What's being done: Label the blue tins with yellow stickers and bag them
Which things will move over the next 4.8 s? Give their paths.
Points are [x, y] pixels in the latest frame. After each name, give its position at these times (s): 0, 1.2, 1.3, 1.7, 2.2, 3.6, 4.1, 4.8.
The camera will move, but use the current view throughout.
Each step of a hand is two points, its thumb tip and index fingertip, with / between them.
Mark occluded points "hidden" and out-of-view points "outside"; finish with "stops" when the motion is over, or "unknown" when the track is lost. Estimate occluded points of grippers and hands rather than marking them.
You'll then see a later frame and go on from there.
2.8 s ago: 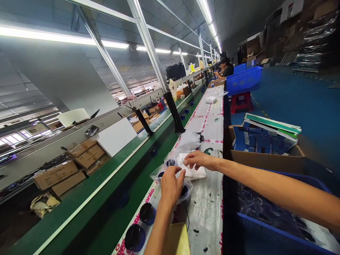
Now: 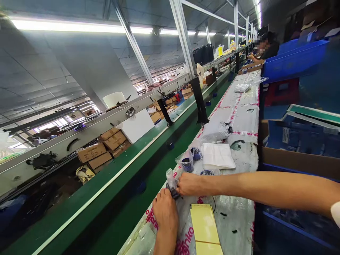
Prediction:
round blue tin with dark lid: [174, 192] [175, 187] [175, 186] [175, 189] [175, 180] [188, 177] stops
small clear plastic bag: [172, 182] [170, 183] [172, 182] [173, 184] [174, 178] [190, 175] [187, 175] [187, 175]
left hand: [167, 198]/[169, 197] [170, 196]/[171, 196] [170, 196]/[172, 195] [172, 195]/[171, 196] [166, 176]/[164, 181] [192, 171]/[189, 175] [189, 173]/[188, 174] [212, 169]/[208, 155]
right hand: [183, 189]/[183, 191] [181, 179]/[179, 180] [182, 180]/[181, 181] [184, 190]/[184, 191] [177, 165]/[175, 165] [214, 162]/[214, 162] [213, 161]/[213, 161] [208, 161]/[210, 160]

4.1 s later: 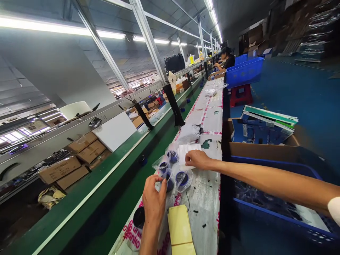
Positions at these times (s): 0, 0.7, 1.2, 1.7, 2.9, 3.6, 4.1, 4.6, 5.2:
round blue tin with dark lid: [140, 217] [140, 217] [140, 217] [140, 217] [140, 217] [140, 217] [140, 217] [140, 217] [144, 223]
small clear plastic bag: [189, 153] [188, 160] [189, 153] [199, 124] [127, 203] [138, 214] [141, 216] [141, 217] [143, 219]
left hand: [164, 180]/[163, 181] [184, 172]/[180, 159] [192, 167]/[186, 169] [199, 165]/[193, 163] [118, 214]/[117, 213] [130, 238]/[132, 228] [137, 238]/[139, 239] [136, 238]/[134, 226] [146, 237]/[141, 226]
right hand: [188, 163]/[187, 163] [182, 164]/[184, 163] [192, 146]/[194, 148] [202, 118]/[202, 123] [130, 196]/[131, 196] [151, 213]/[149, 214] [155, 220]/[156, 223] [153, 211]/[151, 210] [154, 229]/[149, 215]

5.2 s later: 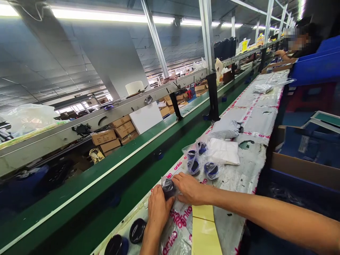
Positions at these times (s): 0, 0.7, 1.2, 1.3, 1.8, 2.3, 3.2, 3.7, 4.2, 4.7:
round blue tin with dark lid: [169, 188] [172, 185] [171, 178] [170, 178] [168, 180] [172, 184] [178, 188] [179, 183] [177, 180] [178, 177]
small clear plastic bag: [168, 186] [171, 183] [171, 177] [170, 176] [167, 176] [171, 182] [177, 185] [179, 180] [178, 178] [179, 175]
left hand: [170, 199]/[166, 190] [168, 182]/[166, 187] [165, 175]/[163, 177] [164, 176]/[161, 177] [164, 187]/[167, 180] [163, 189]/[163, 191] [171, 190]/[171, 194] [174, 187]/[173, 191] [184, 183]/[170, 171] [186, 180]/[169, 168]
right hand: [178, 196]/[174, 184] [171, 172]/[175, 174] [171, 172]/[174, 172] [174, 168]/[175, 170] [172, 184]/[170, 182] [180, 181]/[178, 181] [172, 178]/[175, 174] [180, 157]/[176, 158] [193, 167]/[190, 167] [179, 183]/[177, 170]

